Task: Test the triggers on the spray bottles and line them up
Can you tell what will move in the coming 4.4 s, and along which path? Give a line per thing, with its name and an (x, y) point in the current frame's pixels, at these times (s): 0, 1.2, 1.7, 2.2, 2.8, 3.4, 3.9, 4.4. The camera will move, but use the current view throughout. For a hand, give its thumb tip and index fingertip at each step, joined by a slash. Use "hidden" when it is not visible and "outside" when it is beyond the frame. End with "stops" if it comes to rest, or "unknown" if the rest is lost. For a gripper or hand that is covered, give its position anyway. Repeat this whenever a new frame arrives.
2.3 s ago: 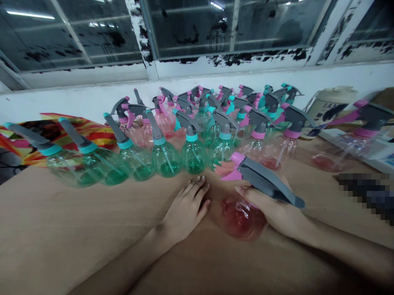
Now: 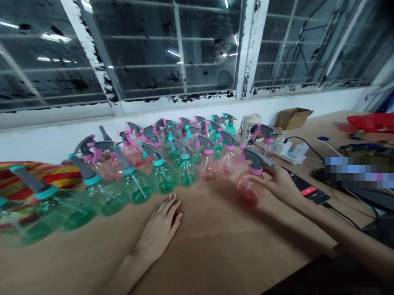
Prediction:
pink spray bottle with grey head: (251, 184) (248, 158) stops
pink spray bottle with grey head: (265, 149) (265, 149) (262, 150) (238, 168) (191, 201) (191, 204) stops
left hand: (179, 214)/(180, 202) (165, 213)/(173, 197) unknown
right hand: (247, 177)/(250, 172) (271, 146)/(272, 143) (261, 142)/(262, 139) unknown

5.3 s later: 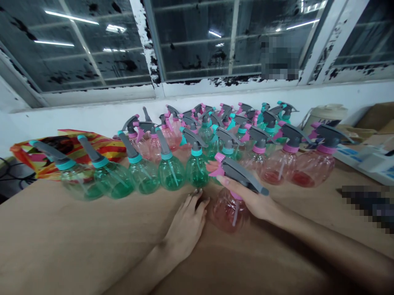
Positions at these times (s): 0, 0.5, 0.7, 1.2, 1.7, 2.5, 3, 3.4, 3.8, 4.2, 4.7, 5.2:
right hand: (219, 181)/(215, 178) (219, 182)/(216, 180) (218, 184)/(214, 181) (219, 181)/(217, 181) (218, 182)/(215, 177) (217, 182)/(213, 182) (217, 187)/(213, 179) (219, 188)/(219, 185) (217, 185)/(212, 180) (218, 185)/(221, 187) (218, 188)/(224, 186) (220, 187)/(212, 179)

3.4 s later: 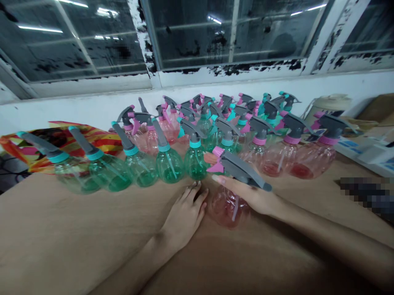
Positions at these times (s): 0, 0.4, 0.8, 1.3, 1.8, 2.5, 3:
right hand: (217, 179)/(218, 176) (215, 177)/(211, 171) (217, 177)/(219, 179) (216, 180)/(222, 178) (218, 179)/(210, 170) (213, 185)/(212, 167) (220, 201)/(229, 172)

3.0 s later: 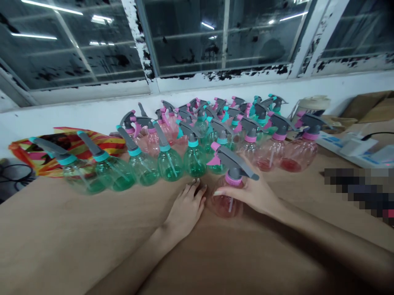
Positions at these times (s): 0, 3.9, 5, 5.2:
pink spray bottle with grey head: (228, 196) hidden (327, 148) (327, 148)
green spray bottle with grey head: (82, 176) (35, 208) (253, 204) (247, 204)
left hand: (203, 197)/(205, 187) (69, 191)/(57, 185) (276, 230)/(239, 189) (249, 233)/(231, 188)
right hand: (216, 191)/(223, 166) (171, 255)/(167, 247) (236, 181)/(230, 162) (237, 182)/(223, 171)

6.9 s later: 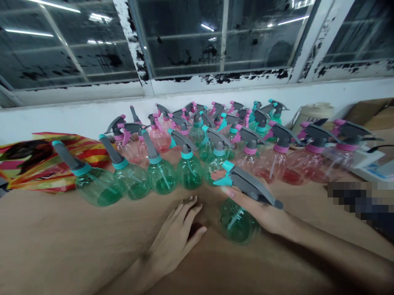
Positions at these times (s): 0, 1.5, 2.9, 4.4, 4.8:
green spray bottle with grey head: (239, 216) (225, 218) stops
right hand: (224, 190)/(215, 177) (208, 191)/(207, 189) (209, 194)/(207, 189) (208, 194)/(206, 186) (209, 194)/(213, 196)

